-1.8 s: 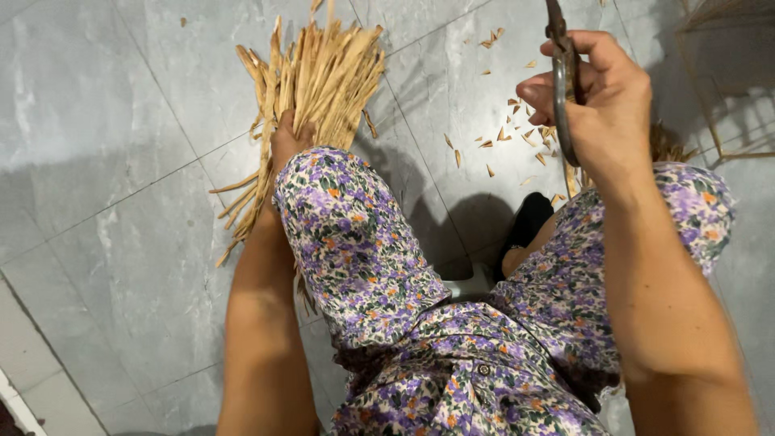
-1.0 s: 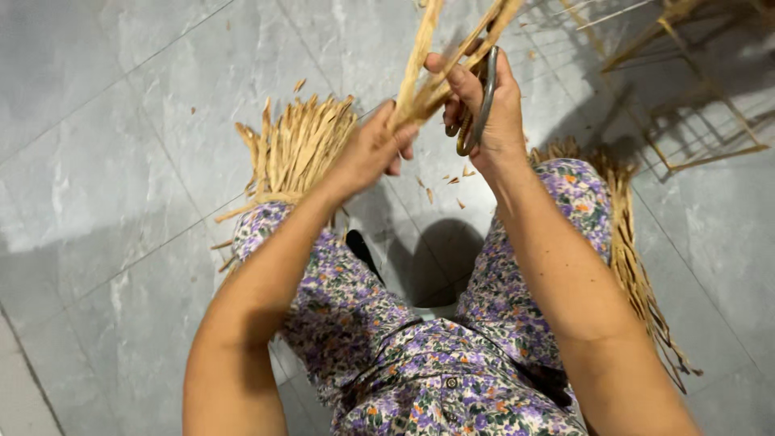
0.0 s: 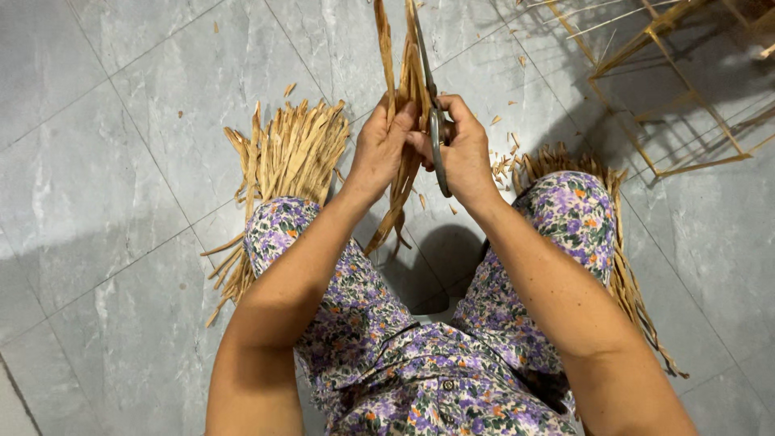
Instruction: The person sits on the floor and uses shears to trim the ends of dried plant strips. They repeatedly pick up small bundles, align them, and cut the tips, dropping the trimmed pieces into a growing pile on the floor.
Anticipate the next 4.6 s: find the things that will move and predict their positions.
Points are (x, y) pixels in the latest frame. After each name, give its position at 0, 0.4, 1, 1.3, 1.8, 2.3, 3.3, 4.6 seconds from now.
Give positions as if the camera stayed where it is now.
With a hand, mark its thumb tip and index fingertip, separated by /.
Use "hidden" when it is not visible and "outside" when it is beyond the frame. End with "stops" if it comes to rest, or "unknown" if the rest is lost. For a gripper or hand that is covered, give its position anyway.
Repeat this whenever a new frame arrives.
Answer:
large metal shears: (432, 97) (450, 90) (528, 62) (491, 73) (467, 93) (445, 107) (497, 87) (502, 88)
small bunch of dried plant strips: (406, 127) (405, 134) (418, 136) (407, 141) (385, 131) (394, 132) (420, 130) (415, 143)
left hand: (409, 109)/(417, 101) (410, 122)/(415, 117) (428, 139)/(427, 129) (418, 130)/(421, 118) (401, 117)/(404, 118) (407, 119)/(414, 120) (424, 141)/(418, 115) (432, 138)/(427, 127)
right hand: (410, 135)/(425, 111) (426, 117)/(444, 95) (474, 79)/(509, 62) (446, 101)/(473, 81) (434, 116)/(450, 86) (418, 130)/(428, 102) (441, 114)/(467, 83) (463, 100)/(484, 70)

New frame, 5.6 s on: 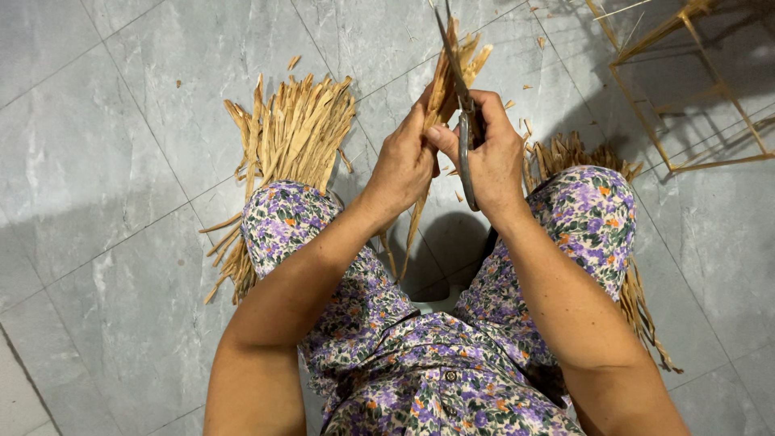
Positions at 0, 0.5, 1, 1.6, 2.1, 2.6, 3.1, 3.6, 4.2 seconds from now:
large metal shears: (463, 99) (464, 104) (480, 100) (462, 105) (468, 102) (474, 96) (468, 104) (464, 109) (485, 95)
small bunch of dried plant strips: (432, 127) (437, 128) (440, 130) (416, 130) (419, 132) (421, 135) (400, 122) (411, 133) (413, 134)
left hand: (436, 128)/(433, 84) (439, 137)/(443, 87) (441, 139)/(447, 100) (432, 115)/(427, 89) (422, 106)/(438, 102) (416, 110)/(442, 126) (414, 108)/(413, 105) (430, 122)/(425, 115) (427, 125)/(427, 116)
right hand: (429, 130)/(459, 101) (433, 129)/(453, 105) (449, 118)/(465, 107) (430, 128)/(451, 108) (435, 127)/(458, 101) (441, 124)/(454, 98) (434, 132)/(454, 100) (429, 131)/(452, 113) (446, 120)/(463, 102)

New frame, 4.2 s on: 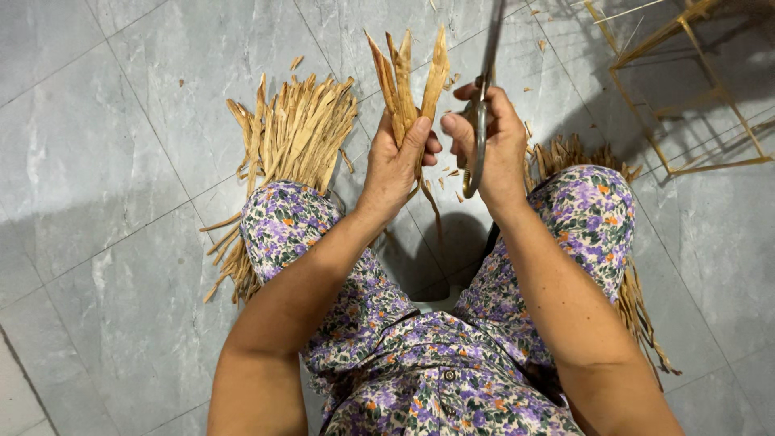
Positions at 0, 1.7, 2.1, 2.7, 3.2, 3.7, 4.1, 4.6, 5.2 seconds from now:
large metal shears: (482, 91) hidden outside (630, 196) (674, 125) (427, 113) (442, 103) (451, 85) (604, 3)
small bunch of dried plant strips: (409, 131) (762, 221) (741, 328) hidden hidden hidden hidden hidden hidden
pair of dried strips, one wide and one thin: hidden hidden hidden hidden hidden (310, 151) (312, 149) (278, 107) (520, 56)
left hand: (424, 122)/(424, 113) (434, 140)/(425, 91) (423, 143)/(415, 108) (375, 93)/(360, 79) (268, 121)/(266, 124) (309, 166)/(285, 148) (305, 165)/(291, 158) (284, 116)/(271, 99) (489, 119)/(488, 95)
right hand: (442, 115)/(460, 98) outside (764, 226)/outside (615, 188)/(638, 178) (645, 139)/(651, 108) (426, 146)/(426, 96) (439, 141)/(440, 96) (438, 116)/(446, 79) (537, 23)/(533, 19)

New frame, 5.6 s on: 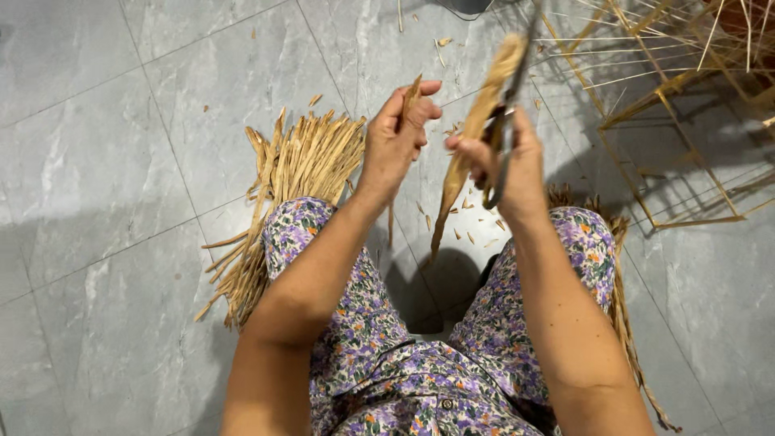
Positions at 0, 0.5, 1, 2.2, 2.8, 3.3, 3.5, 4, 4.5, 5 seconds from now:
large metal shears: (506, 111) (486, 121) (463, 136) (534, 114) (462, 147) (457, 150) (456, 149) (483, 140) (497, 134) (512, 123)
pair of dried strips, one wide and one thin: (466, 145) (433, 151) (434, 173) (446, 193) (435, 177) (438, 185) (435, 185) (436, 193) (447, 187) (462, 189)
left hand: (428, 109)/(435, 94) (431, 118)/(434, 108) (436, 129)/(438, 107) (467, 158)/(461, 151) (426, 126)/(424, 121) (425, 126)/(425, 123) (425, 125)/(424, 123) (437, 135)/(435, 133) (448, 144)/(452, 137) (469, 172)/(470, 156)
right hand: (463, 141)/(483, 119) (453, 152)/(474, 117) (436, 174)/(459, 126) (477, 140)/(510, 110) (434, 185)/(458, 137) (432, 183)/(451, 148) (433, 181)/(450, 152) (451, 162)/(464, 146) (457, 156)/(483, 126) (468, 148)/(492, 122)

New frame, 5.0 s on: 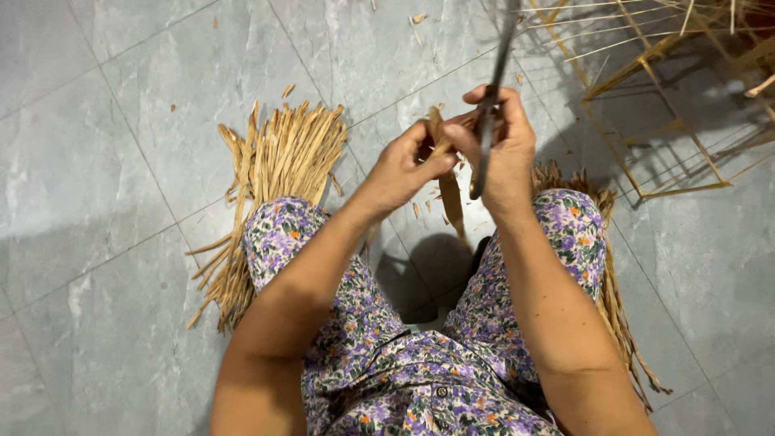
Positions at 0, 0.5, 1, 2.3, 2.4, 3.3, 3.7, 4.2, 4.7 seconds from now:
large metal shears: (490, 97) (478, 100) (493, 93) (419, 120) (409, 124) (619, 159) (593, 220) (617, 218) hidden
pair of dried strips, one wide and one thin: (444, 170) (426, 185) (348, 151) (406, 168) (409, 154) (639, 178) (608, 295) hidden hidden
left hand: (450, 152)/(451, 135) (457, 161)/(459, 144) (338, 72)/(355, 77) (402, 110)/(418, 105) (374, 102)/(389, 83) (353, 87)/(381, 74) (340, 80)/(354, 75) (231, 51)/(242, 44) (269, 161)/(265, 161)
right hand: (447, 127)/(470, 97) (445, 132)/(463, 106) (456, 121)/(473, 100) (413, 141)/(427, 115) (398, 147)/(419, 120) (623, 171)/(649, 157) (585, 229)/(603, 220) (610, 228)/(628, 217) (575, 163)/(587, 143)

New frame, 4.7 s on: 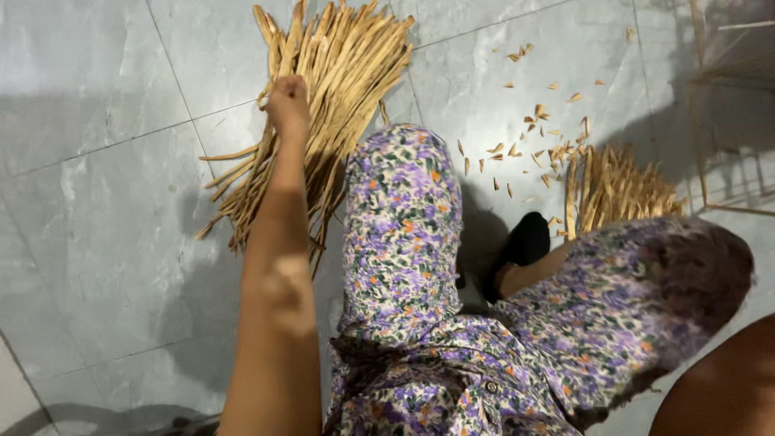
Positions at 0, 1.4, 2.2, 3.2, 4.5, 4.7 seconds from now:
large metal shears: hidden (656, 46) (705, 75) (636, 73) (584, 88) (560, 101)
bunch of three thin dried strips: hidden (463, 54) (532, 117) (487, 112) (490, 128) (488, 129)
left hand: (304, 69)/(298, 67) (491, 56)/(483, 50) (518, 126)/(515, 147) (517, 86)/(524, 75) (518, 100)/(519, 104) (508, 91)/(514, 108)
right hand: (702, 171)/(726, 150) (609, 46)/(635, 14) (633, 83)/(653, 55) (590, 83)/(601, 65) (535, 113)/(564, 90) (510, 127)/(557, 88)

